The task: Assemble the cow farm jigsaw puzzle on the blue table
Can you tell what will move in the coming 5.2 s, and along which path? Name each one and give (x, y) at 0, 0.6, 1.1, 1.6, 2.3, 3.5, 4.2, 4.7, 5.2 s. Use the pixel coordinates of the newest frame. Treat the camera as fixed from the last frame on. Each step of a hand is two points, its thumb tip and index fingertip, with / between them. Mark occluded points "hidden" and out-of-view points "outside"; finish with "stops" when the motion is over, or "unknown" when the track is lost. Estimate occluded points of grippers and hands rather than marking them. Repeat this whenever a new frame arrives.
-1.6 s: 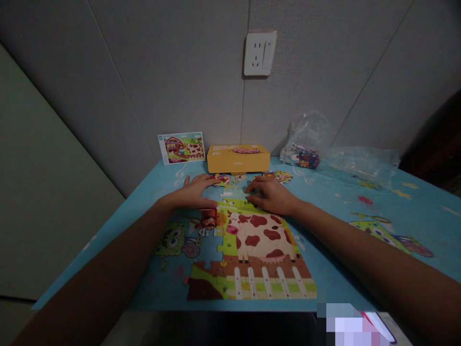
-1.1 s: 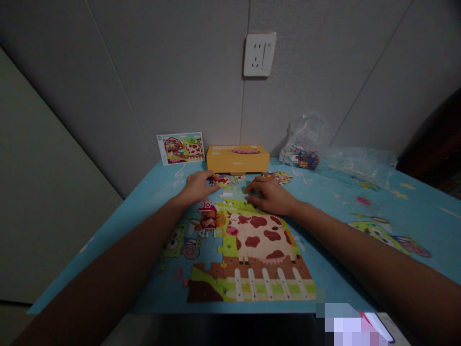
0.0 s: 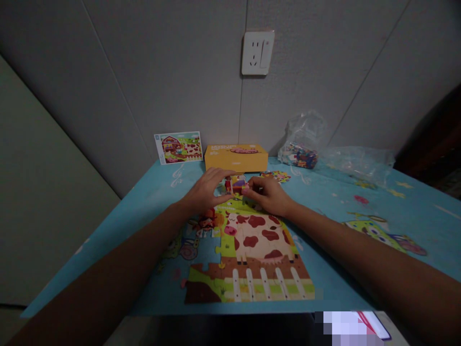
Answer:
red, yellow and purple puzzle piece: (237, 186) (241, 192) (238, 191) (240, 193) (240, 195) (243, 198) (248, 195) stops
red and cream barn window puzzle piece: hidden hidden (228, 189) (229, 191) (226, 191) (226, 198) (228, 196) (224, 193) (225, 191)
left hand: (233, 195)/(236, 175) (231, 197)/(237, 184) (225, 188)/(233, 179) (229, 187)/(232, 185) (224, 190)/(235, 179) (227, 190)/(232, 189) (223, 193)/(230, 183) (222, 185)/(227, 184) (230, 196)/(233, 180)
right hand: (242, 190)/(249, 195) (241, 195)/(242, 190) (243, 192)/(244, 194) (245, 193)/(243, 191) (244, 197)/(239, 180) (246, 196)/(244, 193) (251, 198)/(252, 198) stops

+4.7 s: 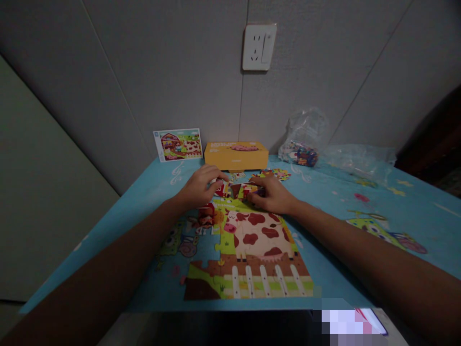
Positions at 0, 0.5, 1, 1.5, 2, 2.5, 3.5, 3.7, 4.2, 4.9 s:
left hand: (222, 182)/(227, 182) (229, 193)/(233, 177) (229, 188)/(234, 181) (228, 193)/(235, 188) (228, 193)/(238, 183) (226, 193)/(230, 192) (225, 193)/(234, 186) (226, 194)/(234, 187) (228, 195)/(234, 186) (228, 192)/(232, 184)
right hand: (250, 196)/(251, 196) (249, 194)/(249, 194) (249, 188)/(247, 182) (248, 191)/(247, 185) (251, 188)/(244, 176) (250, 192)/(243, 187) (249, 196)/(243, 189) (250, 198)/(239, 190) (258, 204)/(239, 192) (243, 192)/(243, 186)

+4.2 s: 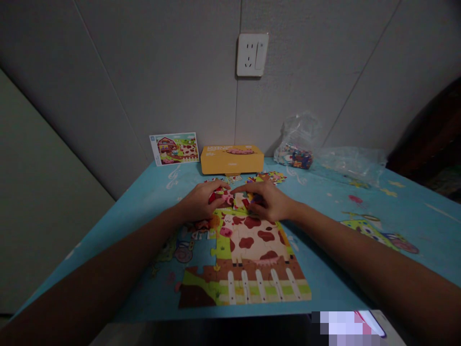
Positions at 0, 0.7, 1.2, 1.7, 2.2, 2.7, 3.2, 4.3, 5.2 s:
red, yellow and purple puzzle piece: (243, 200) (239, 192) (237, 197) (244, 186) (240, 186) (248, 185) (254, 183) hidden hidden
red and cream barn window puzzle piece: (222, 198) (220, 190) (220, 195) (199, 171) (208, 179) (197, 184) stops
left hand: (224, 199)/(230, 190) (224, 196)/(228, 188) (224, 204)/(226, 191) (202, 175)/(201, 167) (206, 180)/(206, 167) (228, 200)/(236, 192) (207, 180)/(205, 174) (230, 206)/(236, 192) (226, 197)/(224, 189)
right hand: (254, 207)/(235, 196) (239, 195)/(239, 189) (242, 201)/(231, 188) (246, 193)/(240, 179) (244, 192)/(241, 182) (238, 194)/(243, 198) (259, 179)/(268, 176) (239, 200)/(235, 186) (246, 194)/(243, 191)

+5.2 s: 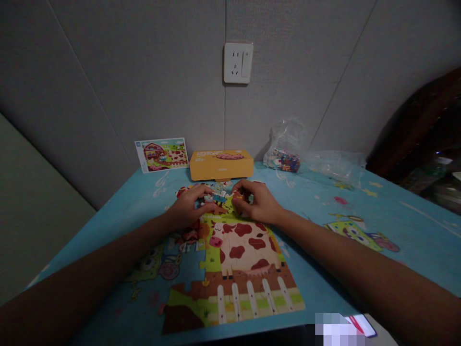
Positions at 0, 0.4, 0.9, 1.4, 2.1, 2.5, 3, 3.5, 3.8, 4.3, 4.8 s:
puzzle piece with teal overalls: (223, 200) (225, 201) (226, 201) (231, 202) (234, 203) (234, 203) (231, 198) (230, 198) (228, 199) (231, 184) (232, 183)
green and brown puzzle piece: (225, 207) (220, 207) (217, 205) (213, 203) (219, 206) (220, 206) (223, 208) (223, 208) (220, 206) (216, 198) (201, 188)
left hand: (215, 204)/(214, 196) (213, 209)/(219, 197) (213, 207)/(215, 200) (212, 206)/(211, 199) (213, 210)/(226, 197) (213, 214)/(234, 209) (211, 213)/(229, 206) (213, 214)/(230, 209) (213, 214)/(233, 215) (210, 209)/(222, 207) (193, 187)/(197, 181)
right hand: (236, 201)/(233, 197) (234, 204)/(232, 203) (237, 204)/(239, 203) (238, 205)/(242, 202) (227, 213)/(245, 209) (225, 214)/(242, 209) (236, 201)/(244, 207) (237, 199)/(243, 204) (237, 198)/(241, 201) (241, 185)/(244, 189) (240, 185)/(238, 181)

